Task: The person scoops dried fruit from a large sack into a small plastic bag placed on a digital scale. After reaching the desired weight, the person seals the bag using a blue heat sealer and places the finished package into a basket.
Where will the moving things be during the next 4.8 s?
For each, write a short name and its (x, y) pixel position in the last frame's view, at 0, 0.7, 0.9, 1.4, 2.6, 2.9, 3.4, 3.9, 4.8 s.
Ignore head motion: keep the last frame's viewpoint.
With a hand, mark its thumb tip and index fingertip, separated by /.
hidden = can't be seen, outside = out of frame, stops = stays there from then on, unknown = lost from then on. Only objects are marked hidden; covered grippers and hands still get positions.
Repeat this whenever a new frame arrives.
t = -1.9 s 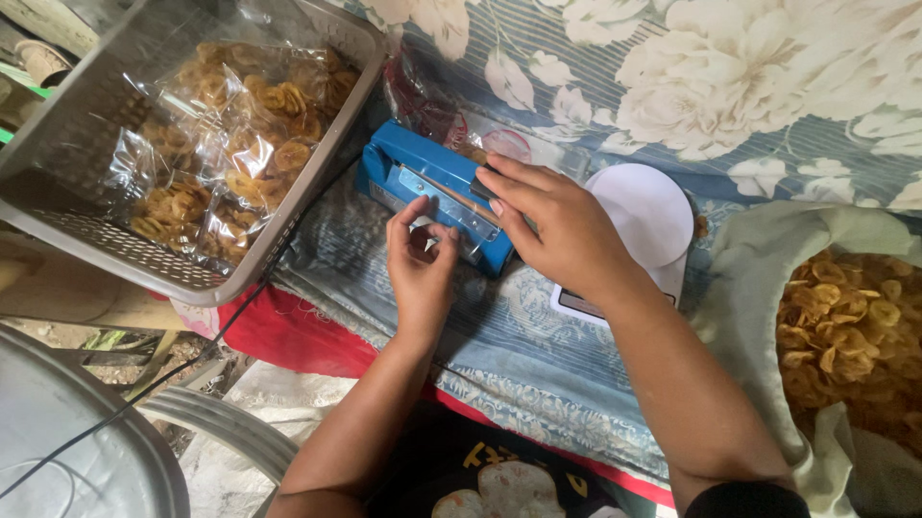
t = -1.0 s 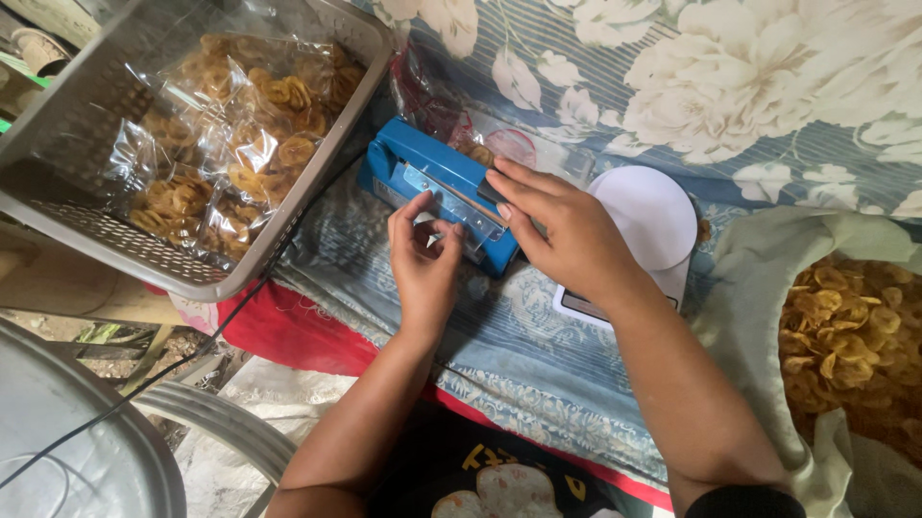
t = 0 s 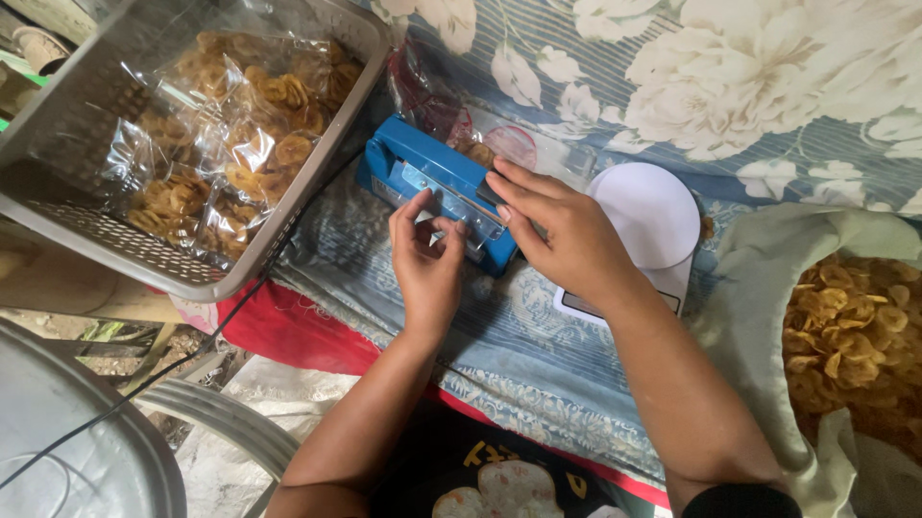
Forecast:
clear bag of dried fruit chips: (470, 151) (473, 154) (475, 155) (477, 156) (471, 151) (470, 152) (474, 155) (476, 154) (469, 195)
left hand: (461, 225)/(430, 192) (441, 218)/(427, 197) (442, 219)/(428, 199) (444, 219)/(438, 203) (456, 213)/(443, 200) (456, 214)/(442, 200) (436, 212)/(422, 194) (436, 215)/(423, 198) (467, 209)/(459, 199)
right hand: (503, 214)/(489, 177) (505, 220)/(495, 185) (506, 218)/(496, 183) (507, 218)/(496, 183) (502, 206)/(486, 168) (502, 216)/(487, 179) (502, 218)/(492, 181) (505, 216)/(494, 181) (497, 181)/(491, 134)

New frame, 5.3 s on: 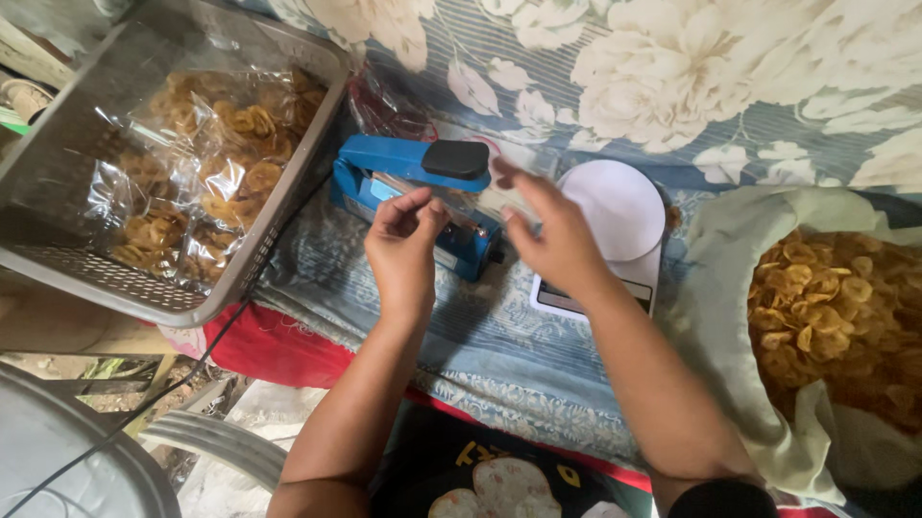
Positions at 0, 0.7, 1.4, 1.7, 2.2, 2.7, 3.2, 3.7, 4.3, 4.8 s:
clear bag of dried fruit chips: (455, 201) (530, 230) (625, 225) (624, 224) (616, 239) (616, 239) (617, 242) (353, 123) (279, 102) (279, 102)
left hand: (434, 203)/(427, 195) (525, 214)/(523, 189) (611, 211)/(626, 193) (603, 202)/(617, 189) (616, 216)/(631, 207) (620, 218)/(630, 200) (625, 216)/(637, 210) (250, 70)/(280, 113) (590, 234)/(602, 177) (660, 194)/(656, 124)
right hand: (507, 213)/(503, 168) (520, 232)/(518, 203) (644, 234)/(641, 200) (689, 211)/(654, 200) (640, 234)/(632, 218) (625, 238)/(627, 214) (636, 237)/(631, 219) (604, 230)/(595, 211) (534, 251)/(527, 240) (604, 192)/(595, 184)

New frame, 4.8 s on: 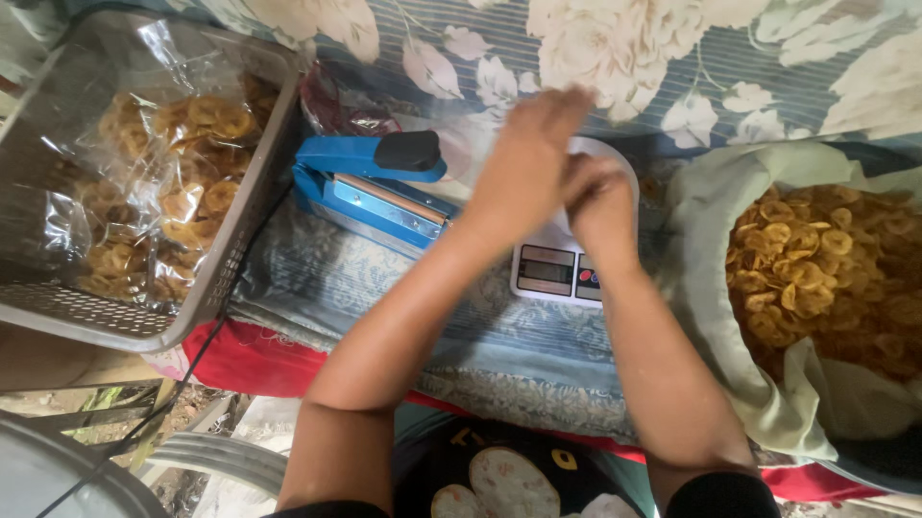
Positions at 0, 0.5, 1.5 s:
empty clear plastic bag: hidden (575, 119) (718, 152)
left hand: (605, 161)/(590, 90) (552, 103)/(549, 100) (744, 175)/(712, 154)
right hand: (556, 166)/(546, 159) (583, 147)/(580, 134) (719, 128)/(725, 136)

